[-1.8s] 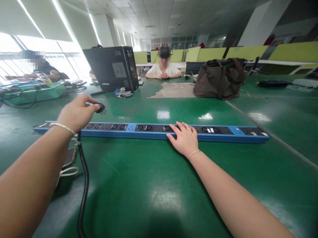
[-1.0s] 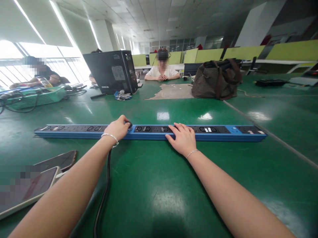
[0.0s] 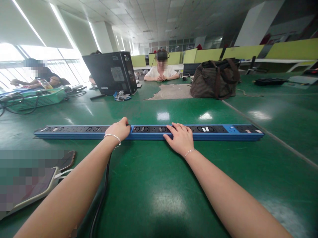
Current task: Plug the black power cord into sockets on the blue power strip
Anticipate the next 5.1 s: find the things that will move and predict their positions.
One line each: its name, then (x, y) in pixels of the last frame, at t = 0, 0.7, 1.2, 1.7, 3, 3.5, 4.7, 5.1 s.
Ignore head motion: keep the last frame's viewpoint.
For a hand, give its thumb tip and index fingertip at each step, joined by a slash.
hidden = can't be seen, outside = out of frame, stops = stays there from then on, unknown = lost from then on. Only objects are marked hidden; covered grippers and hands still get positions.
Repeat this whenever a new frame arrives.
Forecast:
black power cord: (107, 177) (108, 181) (109, 183) (113, 177) (127, 191) (134, 180) (138, 178) (138, 176)
left hand: (129, 126)/(127, 126) (130, 127)/(129, 127) (130, 126)/(128, 127) (125, 121)/(123, 122) (154, 124)/(151, 124) (155, 124)/(151, 124) (157, 127)/(156, 125) (144, 132)/(146, 128)

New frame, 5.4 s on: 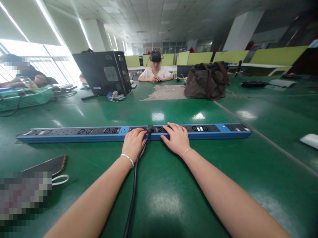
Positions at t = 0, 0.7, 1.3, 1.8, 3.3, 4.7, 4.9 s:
black power cord: (135, 177) (136, 175) (143, 175) (144, 175) (204, 177) (208, 181) (208, 183)
right hand: (163, 135)/(163, 127) (149, 128)/(145, 135) (149, 128)/(146, 135) (150, 129)/(146, 136) (192, 122)/(191, 130) (190, 125)/(189, 134) (189, 125)/(189, 134)

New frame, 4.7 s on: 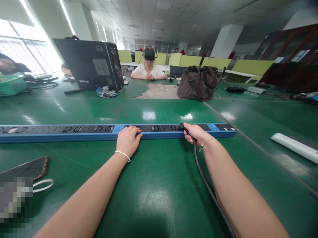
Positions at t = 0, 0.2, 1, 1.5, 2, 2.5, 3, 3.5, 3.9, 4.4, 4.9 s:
black power cord: (202, 176) (202, 177) (201, 177) (198, 177) (213, 170) (227, 175) (239, 179) (236, 180) (236, 181) (235, 180) (230, 179)
right hand: (184, 124)/(184, 132) (184, 124)/(185, 132) (184, 124)/(183, 133) (183, 124)/(182, 133) (209, 101)/(205, 116) (209, 119)/(215, 126) (216, 122)/(216, 124) (209, 123)/(209, 122) (207, 123)/(207, 124) stops

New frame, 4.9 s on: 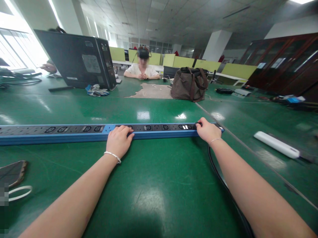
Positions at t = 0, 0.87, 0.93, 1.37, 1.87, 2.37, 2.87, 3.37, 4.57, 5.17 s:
black power cord: (219, 175) (216, 178) (216, 176) (215, 174) (220, 169) (223, 173) (219, 175) (223, 174) (217, 175) (222, 173)
right hand: (198, 124)/(198, 124) (197, 125)/(200, 125) (197, 125)/(200, 125) (197, 125)/(200, 125) (217, 111)/(219, 111) (213, 121)/(214, 121) (205, 124)/(207, 125) (203, 125)/(206, 126) (206, 125)/(209, 126) (219, 119)/(219, 120)

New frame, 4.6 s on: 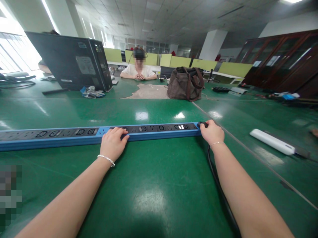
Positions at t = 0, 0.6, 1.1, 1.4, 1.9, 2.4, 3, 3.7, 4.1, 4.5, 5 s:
black power cord: (214, 175) (219, 172) (212, 172) (212, 174) (212, 174) (212, 176) (211, 176) (212, 173) (198, 174) (190, 175) (190, 173)
right hand: (201, 124)/(205, 125) (213, 118)/(214, 119) (201, 119)/(200, 118) (196, 121)/(193, 120) (195, 122)/(193, 121) (194, 124)/(192, 122) (193, 125)/(192, 122) (205, 116)/(204, 113) (186, 121)/(183, 117) (174, 123)/(170, 120) (172, 123)/(169, 120)

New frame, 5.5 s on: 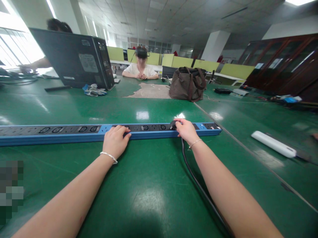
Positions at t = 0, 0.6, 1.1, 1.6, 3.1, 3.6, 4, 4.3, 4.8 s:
black power cord: (191, 173) (193, 173) (190, 174) (188, 174) (151, 173) (142, 175) stops
right hand: (176, 123)/(173, 121) (175, 123)/(171, 122) (173, 125)/(171, 123) (172, 125)/(169, 123) (140, 124)/(137, 119) (134, 122)/(136, 118) (135, 123)/(133, 118) (138, 123)/(136, 119) (134, 123)/(134, 120)

